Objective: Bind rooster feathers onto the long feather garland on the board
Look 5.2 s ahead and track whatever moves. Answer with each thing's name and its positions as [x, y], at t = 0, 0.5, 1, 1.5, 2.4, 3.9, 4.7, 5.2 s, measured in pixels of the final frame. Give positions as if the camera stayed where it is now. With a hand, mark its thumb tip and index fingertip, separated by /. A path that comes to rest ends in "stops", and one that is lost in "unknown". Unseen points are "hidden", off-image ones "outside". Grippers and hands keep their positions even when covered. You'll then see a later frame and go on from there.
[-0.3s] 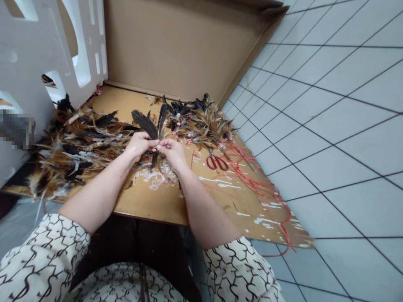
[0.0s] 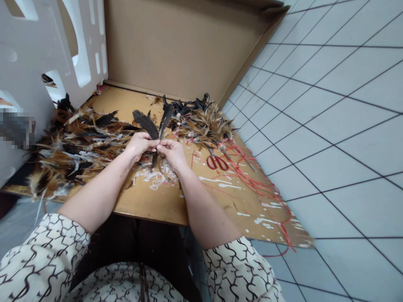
bunch of long black feathers: [154, 127] [157, 126] [168, 123] [172, 121] [160, 126] [181, 115] [169, 118] [169, 117]
left hand: [168, 142]/[156, 142] [169, 144]/[159, 142] [136, 130]/[140, 121] [132, 137]/[137, 134] [137, 129]/[147, 121] [170, 150]/[167, 148] [165, 145]/[162, 144] [158, 142]/[157, 143]
right hand: [155, 146]/[159, 147] [156, 147]/[158, 147] [160, 141]/[165, 146] [163, 140]/[169, 145] [155, 145]/[162, 148] [166, 136]/[173, 140] [159, 140]/[167, 143] [158, 142]/[164, 144]

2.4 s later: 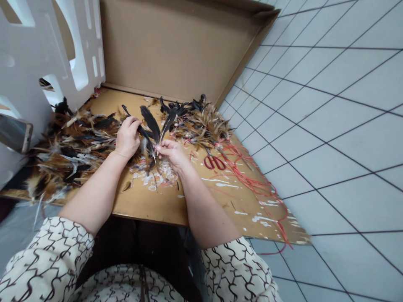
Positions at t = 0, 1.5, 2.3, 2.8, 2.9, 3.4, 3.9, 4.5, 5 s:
bunch of long black feathers: [157, 128] [177, 117] [165, 120] [165, 119] [154, 108] [135, 97] [134, 98] [140, 96] [161, 113]
left hand: [134, 131]/[144, 123] [167, 151]/[164, 149] [162, 146]/[160, 145] [155, 143]/[155, 144] [150, 137]/[149, 137] [137, 126]/[138, 127] [136, 125]/[136, 125] [136, 126]/[138, 128] [142, 132]/[145, 134]
right hand: [152, 147]/[160, 149] [163, 137]/[171, 141] [157, 141]/[165, 144] [156, 143]/[161, 145] [156, 142]/[159, 143] [150, 132]/[147, 131] [153, 130]/[152, 132] [171, 142]/[168, 141] [175, 142]/[170, 141]

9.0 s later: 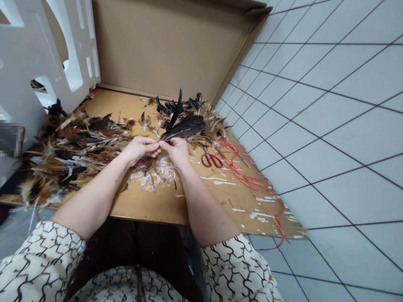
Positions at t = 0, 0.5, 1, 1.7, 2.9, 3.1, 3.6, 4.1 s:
bunch of long black feathers: [181, 125] [180, 123] [179, 124] [175, 126] [162, 110] [162, 108] [160, 107] [158, 103]
short piece of red string: hidden hidden hidden hidden hidden hidden [187, 148] [172, 137]
left hand: [164, 146]/[161, 147] [162, 146]/[160, 148] [162, 147]/[160, 148] [159, 147]/[158, 149] [157, 138]/[154, 140] [157, 137]/[153, 139] [156, 136]/[153, 138] [155, 133]/[152, 135]
right hand: [155, 140]/[158, 143] [156, 139]/[159, 145] [155, 140]/[160, 141] [180, 129]/[182, 134] [186, 155]/[186, 151] [187, 158]/[188, 154] [186, 154]/[184, 154] [173, 146]/[175, 143]

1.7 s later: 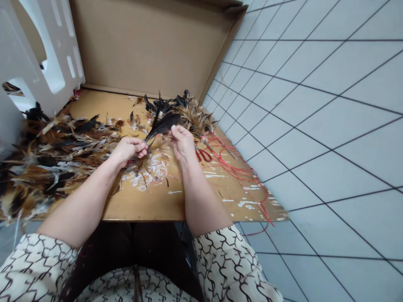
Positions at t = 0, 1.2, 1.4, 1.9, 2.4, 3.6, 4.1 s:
bunch of long black feathers: [162, 124] [148, 109] [148, 107] [146, 106] [143, 102] [148, 104] [159, 107]
short piece of red string: hidden hidden hidden [176, 145] [160, 136] [143, 141] [146, 139]
left hand: [148, 146]/[147, 148] [146, 137]/[142, 140] [145, 136]/[142, 138] [145, 135]/[141, 138] [143, 132]/[141, 134] [145, 134]/[143, 137] [142, 135]/[144, 137]
right hand: [168, 127]/[170, 132] [177, 152]/[176, 148] [178, 155]/[178, 151] [176, 151]/[174, 151] [161, 144]/[164, 141] [142, 145]/[146, 147] [148, 140]/[147, 146]

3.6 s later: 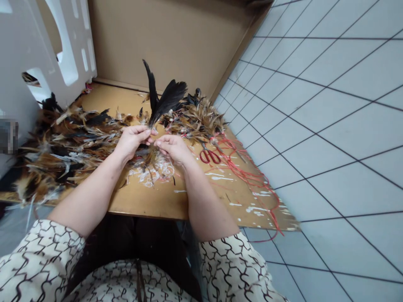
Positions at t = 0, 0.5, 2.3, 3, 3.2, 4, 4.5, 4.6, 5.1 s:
bunch of long black feathers: [162, 100] [172, 104] [168, 152] [170, 123] [172, 126] [186, 125] [172, 127] [172, 128] [164, 130]
short piece of red string: [153, 138] [156, 136] [158, 146] [150, 137] [150, 138] [156, 141] [153, 138] [152, 139] [160, 140]
right hand: [152, 141]/[155, 144] [158, 136]/[157, 143] [164, 141]/[164, 147] [151, 140]/[149, 144] [153, 140]/[148, 144] [157, 141]/[156, 143] [155, 139]/[152, 144] [155, 139]/[152, 144] [163, 133]/[163, 135]

